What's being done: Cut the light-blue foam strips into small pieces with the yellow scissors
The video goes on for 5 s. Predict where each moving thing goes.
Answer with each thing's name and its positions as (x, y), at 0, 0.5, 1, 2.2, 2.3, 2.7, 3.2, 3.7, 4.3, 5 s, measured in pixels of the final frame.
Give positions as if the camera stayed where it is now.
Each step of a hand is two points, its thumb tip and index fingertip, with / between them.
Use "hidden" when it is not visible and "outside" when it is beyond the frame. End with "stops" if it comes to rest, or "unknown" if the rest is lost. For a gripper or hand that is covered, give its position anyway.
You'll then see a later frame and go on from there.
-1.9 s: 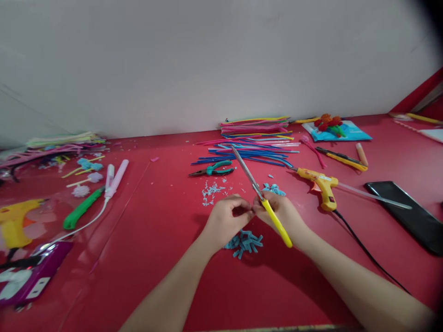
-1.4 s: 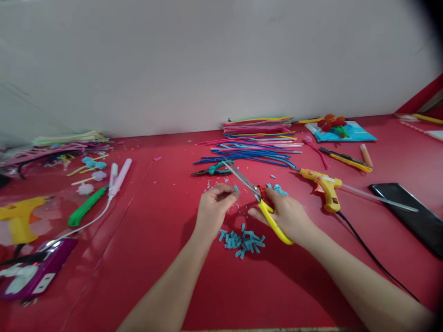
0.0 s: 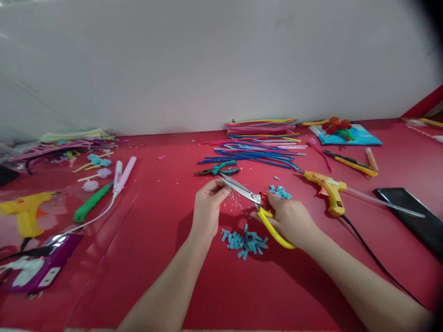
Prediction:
yellow-handled scissors: (257, 200) (258, 198) (276, 188) (256, 199) (256, 199) (257, 199) (257, 199) (263, 197) (271, 193) (266, 195)
small light-blue foam piece: (227, 184) (229, 184) (260, 209) (227, 182) (227, 182) (228, 182) (228, 182) (243, 189) (258, 209) (251, 198)
left hand: (206, 189)/(206, 184) (207, 188)/(207, 185) (236, 211)/(239, 213) (205, 186)/(206, 185) (205, 186)/(206, 185) (205, 185)/(206, 184) (205, 186)/(207, 184) (219, 193)/(221, 193) (234, 209)/(238, 209) (227, 202)/(227, 201)
right hand: (233, 211)/(248, 211) (235, 208)/(249, 209) (239, 203)/(240, 205) (233, 210)/(248, 210) (233, 210)/(248, 210) (234, 211)/(248, 211) (234, 210)/(248, 210) (237, 205)/(244, 208) stops

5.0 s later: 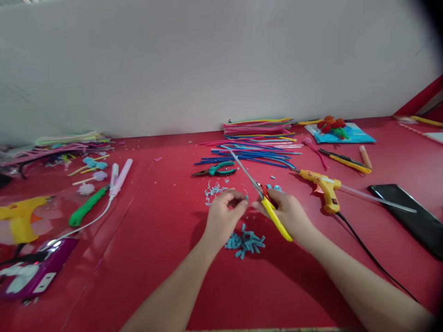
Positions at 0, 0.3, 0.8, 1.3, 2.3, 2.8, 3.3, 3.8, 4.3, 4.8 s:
yellow-handled scissors: (261, 194) (254, 200) (253, 201) (253, 200) (253, 198) (264, 193) (262, 195) (272, 187) (272, 187) (274, 181)
small light-blue foam piece: (246, 197) (226, 183) (221, 183) (221, 183) (221, 182) (252, 205) (252, 207) (257, 208) (259, 205) (268, 192)
left hand: (223, 201)/(223, 201) (206, 189)/(205, 185) (201, 188)/(201, 185) (199, 187)/(199, 183) (199, 186)/(199, 184) (228, 208)/(231, 209) (226, 208)/(228, 211) (232, 206)/(232, 208) (228, 203)/(229, 208) (211, 194)/(211, 196)
right hand: (233, 205)/(242, 208) (230, 211)/(242, 208) (230, 212)/(243, 210) (229, 212)/(243, 210) (233, 209)/(246, 210) (234, 206)/(236, 206) (234, 205)/(240, 207) (237, 201)/(238, 206) (240, 200)/(243, 205) (256, 190)/(260, 195)

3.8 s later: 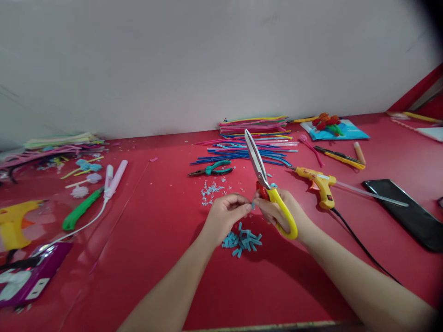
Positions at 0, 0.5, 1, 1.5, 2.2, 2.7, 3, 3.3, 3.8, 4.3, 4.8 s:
yellow-handled scissors: (267, 184) (267, 185) (270, 178) (265, 181) (258, 192) (260, 191) (258, 194) (253, 195) (248, 198) stops
small light-blue foam piece: (253, 206) (254, 203) (264, 190) hidden hidden hidden hidden hidden hidden hidden hidden
small light-blue foam piece: hidden hidden hidden hidden (248, 207) (252, 205) (250, 205) (227, 186) (217, 182) stops
left hand: (227, 205)/(228, 207) (223, 202)/(225, 207) (207, 193)/(207, 195) (212, 223)/(214, 224) (225, 204)/(226, 207) (231, 210)/(230, 208) (227, 208)/(228, 208) (207, 190)/(205, 188) (197, 185)/(197, 184) stops
right hand: (232, 200)/(233, 204) (236, 198)/(239, 203) (253, 188)/(256, 193) (244, 191)/(251, 194) (230, 207)/(232, 207) (234, 206)/(236, 205) (231, 205)/(235, 205) (226, 208)/(238, 206) (223, 212)/(236, 208) stops

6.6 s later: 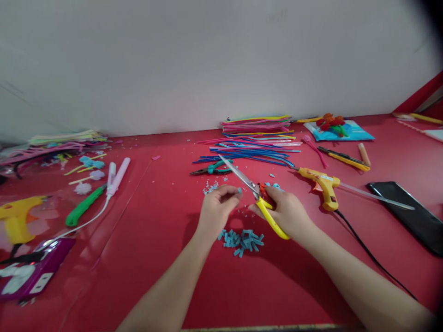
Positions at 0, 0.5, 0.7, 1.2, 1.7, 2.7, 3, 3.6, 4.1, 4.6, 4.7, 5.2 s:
yellow-handled scissors: (256, 194) (250, 197) (250, 197) (251, 196) (252, 196) (267, 188) (264, 191) (249, 197) (249, 197) (250, 197) (251, 197) (269, 185)
small light-blue foam piece: (239, 191) (221, 181) (221, 181) (222, 182) (222, 181) (256, 207) (252, 205) (220, 182) (220, 182) (221, 183) (221, 183) (250, 198)
left hand: (218, 196)/(217, 196) (200, 185)/(201, 182) (201, 185)/(201, 182) (201, 185)/(201, 181) (201, 185)/(201, 181) (231, 208)/(233, 211) (231, 207)/(230, 207) (200, 187)/(200, 184) (198, 186)/(199, 184) (199, 185)/(200, 183) (199, 185)/(200, 182) (225, 199)/(227, 201)

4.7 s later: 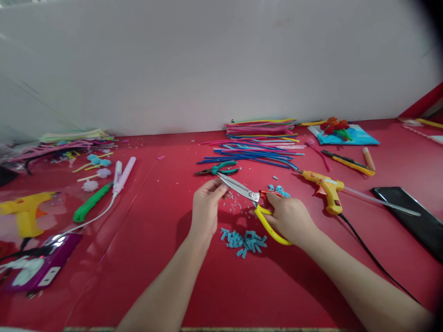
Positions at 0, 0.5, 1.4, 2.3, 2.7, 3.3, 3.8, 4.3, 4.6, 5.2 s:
yellow-handled scissors: (254, 198) (273, 187) (263, 194) (252, 199) (250, 199) (251, 200) (261, 193) (270, 190) stops
small light-blue foam piece: (225, 184) (254, 199) (242, 189) (223, 183) (221, 183) (222, 182) (239, 188) (257, 206) stops
left hand: (203, 185)/(204, 183) (229, 200)/(231, 202) (220, 195)/(218, 194) (202, 186)/(203, 184) (201, 186)/(202, 186) (201, 186)/(202, 186) (215, 194)/(215, 196) (228, 206)/(230, 211) (228, 201)/(233, 206) (232, 205)/(233, 207)
right hand: (233, 209)/(247, 207) (238, 201)/(238, 202) (233, 206)/(243, 208) (229, 211)/(244, 209) (228, 212)/(243, 208) (229, 211)/(244, 209) (233, 203)/(241, 207) (237, 204)/(241, 206) stops

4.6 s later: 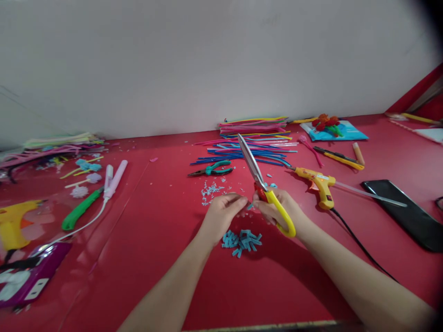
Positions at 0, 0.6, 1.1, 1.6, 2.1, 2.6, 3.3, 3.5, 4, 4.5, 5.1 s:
yellow-handled scissors: (264, 187) (265, 188) (256, 195) (245, 199) (244, 199) (244, 199) (246, 198) (252, 195) (264, 189) (272, 183) (270, 179)
small light-blue foam piece: (250, 207) (250, 204) (232, 186) (217, 182) (216, 183) (216, 182) (217, 180) (224, 182) (251, 207) (254, 201) (257, 194)
left hand: (221, 200)/(226, 206) (225, 205)/(226, 206) (208, 191)/(206, 190) (196, 187)/(195, 183) (195, 186)/(195, 183) (195, 186)/(195, 183) (195, 186)/(194, 184) (202, 187)/(203, 186) (226, 208)/(229, 210) (221, 201)/(223, 211) (211, 194)/(213, 200)
right hand: (230, 203)/(233, 206) (231, 203)/(232, 203) (227, 206)/(236, 205) (223, 211)/(236, 209) (222, 211)/(235, 209) (222, 211)/(235, 209) (224, 209)/(237, 210) (227, 206)/(237, 208) (232, 203)/(235, 205) (236, 198)/(238, 201) (250, 190)/(254, 193)

